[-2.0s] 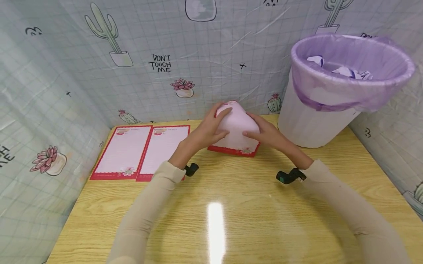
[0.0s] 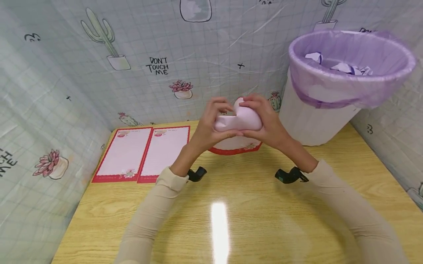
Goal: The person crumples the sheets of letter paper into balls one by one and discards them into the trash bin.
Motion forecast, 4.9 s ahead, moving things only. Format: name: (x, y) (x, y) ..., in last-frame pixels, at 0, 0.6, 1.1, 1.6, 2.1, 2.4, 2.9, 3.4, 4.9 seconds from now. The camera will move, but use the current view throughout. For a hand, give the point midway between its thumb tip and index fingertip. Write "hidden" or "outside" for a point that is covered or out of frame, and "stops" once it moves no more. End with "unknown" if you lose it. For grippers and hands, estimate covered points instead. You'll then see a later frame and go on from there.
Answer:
red-bordered pink letter paper: (237, 125) (237, 124) (227, 95) (238, 89) (236, 83) (233, 89) (228, 90) (222, 97) (234, 102)
left hand: (237, 122) (229, 110) (213, 94) (240, 107) (224, 103) (204, 92) (200, 88) (200, 87) (209, 99)
right hand: (239, 118) (238, 118) (233, 103) (245, 78) (245, 77) (237, 84) (233, 90) (227, 100) (236, 97)

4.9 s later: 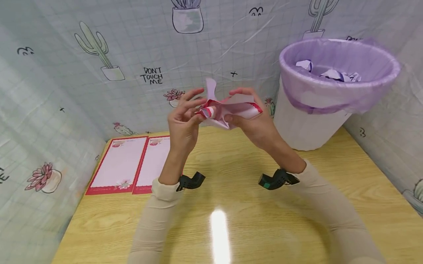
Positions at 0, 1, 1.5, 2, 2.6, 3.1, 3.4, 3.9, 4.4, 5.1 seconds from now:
red-bordered pink letter paper: (226, 109) (218, 112) (218, 116) (221, 121) (215, 117) (215, 125) (224, 116) (216, 119) stops
left hand: (201, 107) (212, 112) (206, 107) (221, 120) (211, 113) (209, 108) (211, 109) (207, 117) (211, 122) (205, 114)
right hand: (228, 104) (214, 116) (221, 118) (217, 120) (216, 119) (214, 124) (225, 116) (220, 118) (219, 119) (218, 114)

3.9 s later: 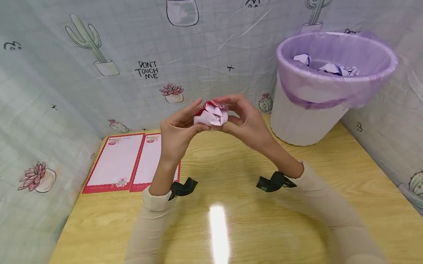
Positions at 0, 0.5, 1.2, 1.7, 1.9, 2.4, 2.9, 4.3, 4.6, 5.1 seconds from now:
red-bordered pink letter paper: (212, 114) (213, 117) (211, 116) (217, 110) (217, 111) (219, 116) (225, 110) (218, 123) (214, 118) (215, 120)
left hand: (204, 113) (207, 117) (202, 109) (213, 114) (216, 115) (213, 118) (212, 115) (215, 123) (208, 116) (210, 121)
right hand: (217, 113) (216, 115) (215, 109) (226, 105) (225, 106) (218, 117) (226, 112) (230, 122) (220, 122) (218, 126)

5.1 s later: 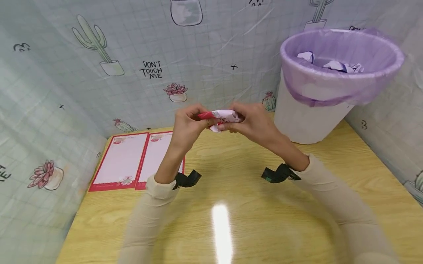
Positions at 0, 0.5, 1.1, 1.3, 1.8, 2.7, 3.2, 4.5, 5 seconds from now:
red-bordered pink letter paper: (219, 119) (225, 131) (220, 114) (217, 116) (221, 123) (223, 118) (221, 112) (226, 121) (235, 134)
left hand: (214, 119) (216, 134) (217, 121) (212, 117) (218, 122) (219, 115) (217, 110) (217, 120) (224, 135)
right hand: (222, 125) (227, 133) (223, 117) (220, 118) (217, 125) (218, 119) (222, 113) (238, 117) (236, 132)

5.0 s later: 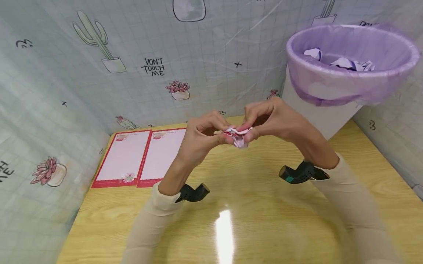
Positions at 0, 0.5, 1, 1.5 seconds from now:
red-bordered pink letter paper: (238, 136) (229, 128) (225, 123) (226, 125)
left hand: (227, 136) (220, 133) (218, 124) (219, 127)
right hand: (239, 133) (233, 124) (228, 127) (225, 129)

